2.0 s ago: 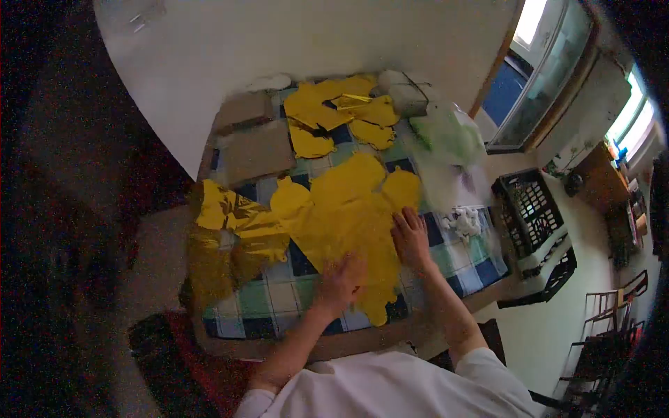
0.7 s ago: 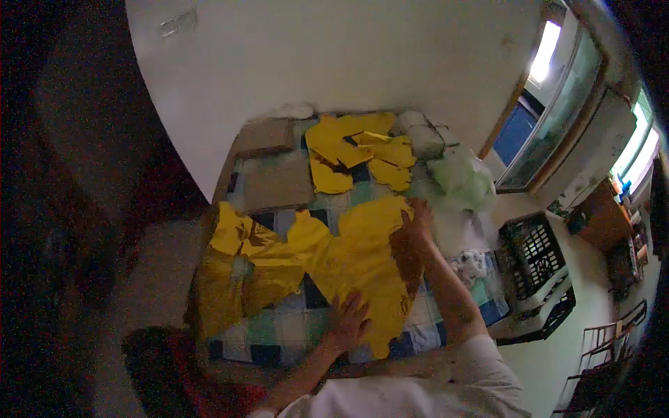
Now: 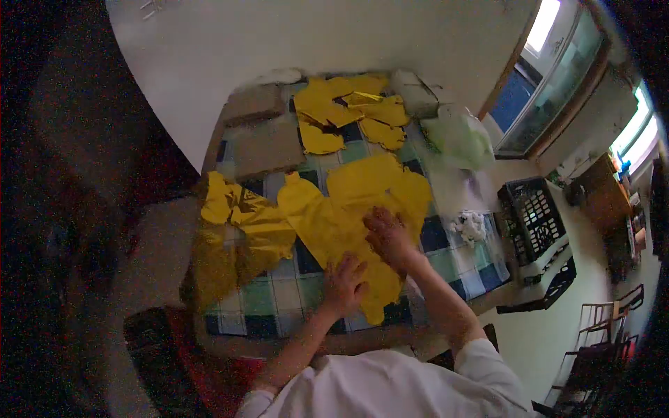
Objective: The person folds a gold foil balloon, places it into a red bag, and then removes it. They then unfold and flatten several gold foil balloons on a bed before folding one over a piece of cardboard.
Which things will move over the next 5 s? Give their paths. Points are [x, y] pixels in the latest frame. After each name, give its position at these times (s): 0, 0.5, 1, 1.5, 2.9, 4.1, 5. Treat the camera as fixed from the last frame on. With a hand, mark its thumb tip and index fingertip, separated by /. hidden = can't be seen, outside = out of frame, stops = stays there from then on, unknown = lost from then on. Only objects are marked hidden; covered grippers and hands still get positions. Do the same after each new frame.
large lobed gold foil balloon: [355, 230] [359, 232] [323, 213] stops
long gold foil balloon: [326, 112] [326, 112] [326, 112] [328, 116] [326, 115] [367, 54] [352, 85]
left hand: [365, 283]/[365, 262] [365, 286]/[367, 266] [326, 209]/[327, 193] [327, 158]/[324, 156] [323, 154]/[325, 134] [298, 136]/[292, 128] [340, 87]/[340, 92]
right hand: [372, 237]/[368, 218] [402, 232]/[400, 214] [384, 182]/[384, 165] [335, 159]/[332, 149] [344, 117]/[346, 112] [395, 27]/[398, 20] [392, 124]/[388, 110]

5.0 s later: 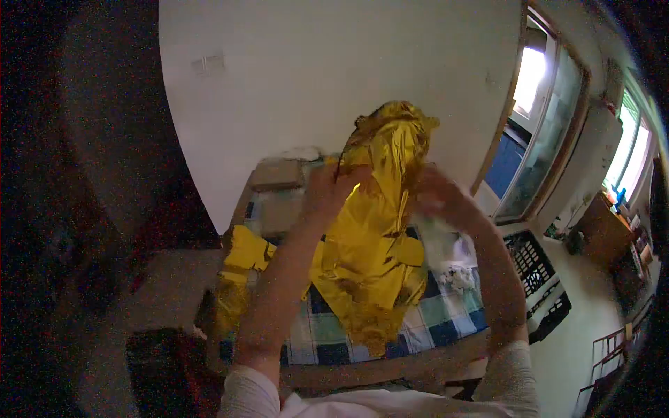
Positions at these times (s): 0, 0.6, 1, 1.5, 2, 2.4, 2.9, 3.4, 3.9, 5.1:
long gold foil balloon: [383, 172] [388, 194] [378, 272] [372, 273] [372, 276] [373, 272] [375, 272] [375, 272] [375, 272] [379, 266]
left hand: [369, 171]/[366, 174] [373, 183]/[369, 183] [363, 299]/[369, 290] [351, 319]/[361, 311] [347, 322]/[355, 315] [370, 315]/[370, 293] [376, 319]/[375, 298] [380, 328]/[379, 307] [377, 327]/[376, 318] [376, 300]/[377, 287]
right hand: [411, 206]/[406, 192] [401, 242]/[404, 235] [403, 240]/[398, 225] [400, 290]/[397, 275] [398, 287]/[396, 271] [401, 289]/[397, 273] [402, 287]/[399, 273] [405, 280]/[407, 268] [407, 274]/[416, 273] [392, 299]/[386, 283]

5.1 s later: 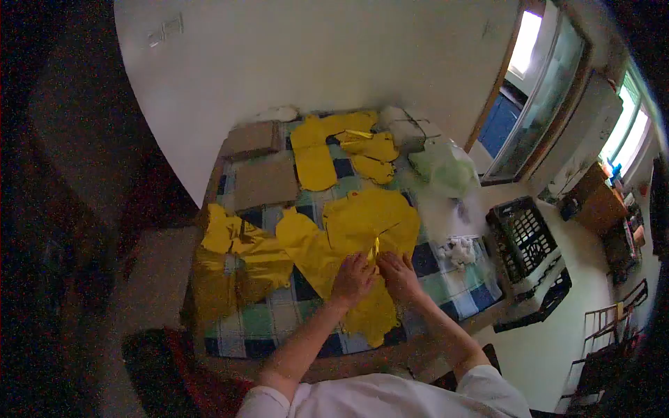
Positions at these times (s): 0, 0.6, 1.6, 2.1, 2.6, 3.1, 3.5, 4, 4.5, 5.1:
long gold foil balloon: [372, 242] [369, 238] [365, 237] [363, 238] [359, 243] [360, 242] [358, 240] [356, 240] [352, 237] [349, 237]
left hand: [371, 278]/[372, 263] [368, 274]/[364, 253] [363, 285]/[363, 266] stops
right hand: [388, 276]/[380, 258] [376, 267]/[372, 252] [383, 162]/[373, 168] [369, 234]/[365, 224] [357, 218]/[357, 210] [394, 197]/[401, 197] [375, 222]/[373, 215] [388, 201]/[394, 193] [363, 210]/[362, 197] [362, 215]/[360, 209]

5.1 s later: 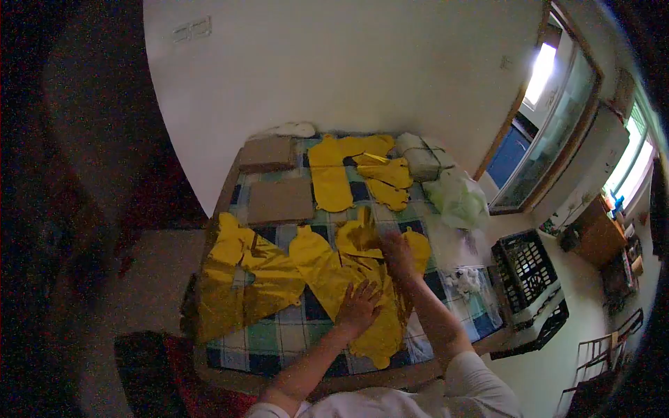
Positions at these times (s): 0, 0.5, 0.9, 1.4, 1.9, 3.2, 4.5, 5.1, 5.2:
large lobed gold foil balloon: [332, 278] [332, 278] [332, 278] [332, 278] [357, 285] [358, 291] [362, 290] [352, 287] [352, 285]
long gold foil balloon: [370, 265] [367, 265] [366, 267] [368, 266] [371, 267] [365, 257] [367, 257] [364, 252] [362, 250]
left hand: [381, 307]/[378, 291] [381, 307]/[379, 290] [380, 308]/[380, 291] [379, 307]/[380, 289] [378, 309]/[380, 292] [377, 296]/[373, 287] [384, 311]/[383, 296] [321, 266]/[319, 267] [326, 270]/[322, 271]
right hand: [384, 245]/[382, 240] [375, 246]/[375, 237] [374, 234]/[372, 224] [389, 288]/[387, 276] [416, 276]/[424, 275] [386, 292]/[383, 268] [384, 269]/[382, 254] [382, 264]/[380, 251] [381, 263]/[380, 248]

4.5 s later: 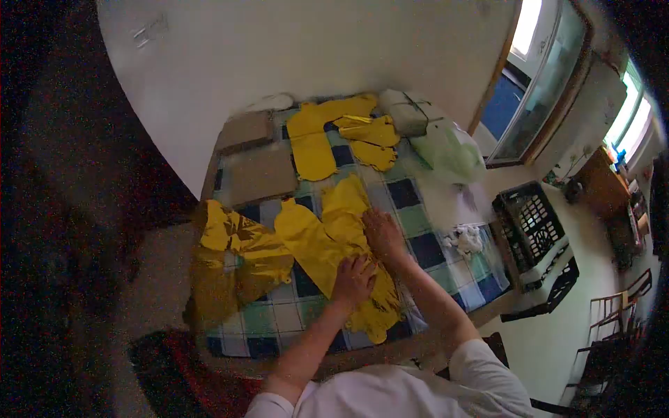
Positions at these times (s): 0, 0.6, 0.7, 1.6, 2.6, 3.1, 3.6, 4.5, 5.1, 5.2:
large lobed gold foil balloon: [345, 256] [338, 254] [338, 251] [359, 247] [348, 247] [351, 249] stops
left hand: [374, 277]/[370, 260] [304, 234]/[302, 236] [309, 238]/[307, 240] [353, 235]/[351, 225] [334, 266]/[332, 242] [335, 306]/[330, 272] [339, 322]/[342, 304] [330, 313]/[337, 303] [334, 299]/[333, 290] [331, 269]/[330, 257]
right hand: [370, 231]/[366, 214] [369, 226]/[366, 211] [367, 224]/[365, 208] [368, 226]/[367, 212] [350, 225]/[351, 209] stops

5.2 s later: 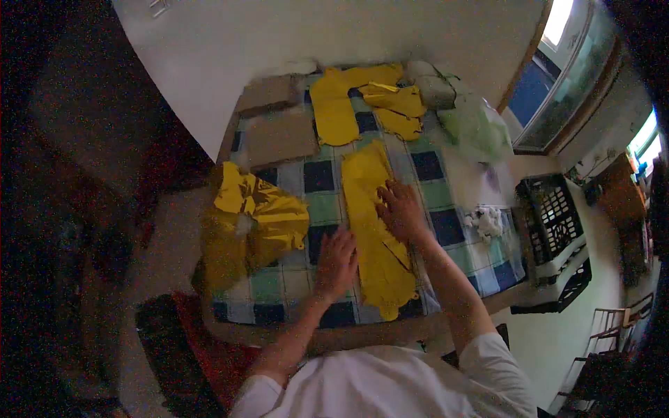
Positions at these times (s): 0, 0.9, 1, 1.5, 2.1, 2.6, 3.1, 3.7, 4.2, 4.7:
large lobed gold foil balloon: [379, 232] [381, 231] [381, 231] [381, 231] [381, 231] [381, 231] [381, 231] [372, 191] [374, 185] [386, 258]
brown cardboard sheet: [281, 140] [281, 140] [281, 140] [282, 137] [382, 238] [380, 241] [380, 243] [385, 242] [383, 244] [384, 248]
left hand: [356, 252]/[355, 239] [334, 205]/[335, 190] [316, 179]/[314, 167] [296, 167]/[296, 161] [375, 264]/[372, 240] [359, 255]/[354, 234] [373, 265]/[374, 241] [373, 268]/[371, 248] [377, 270]/[375, 247] [368, 281]/[365, 254]
right hand: [381, 206]/[382, 190] [420, 223]/[422, 206] [421, 219]/[420, 204] [422, 226]/[419, 210] [408, 233]/[413, 204] [412, 231]/[417, 206] [408, 242]/[407, 225] [387, 174]/[397, 182] [395, 177]/[398, 173] [393, 213]/[387, 200]

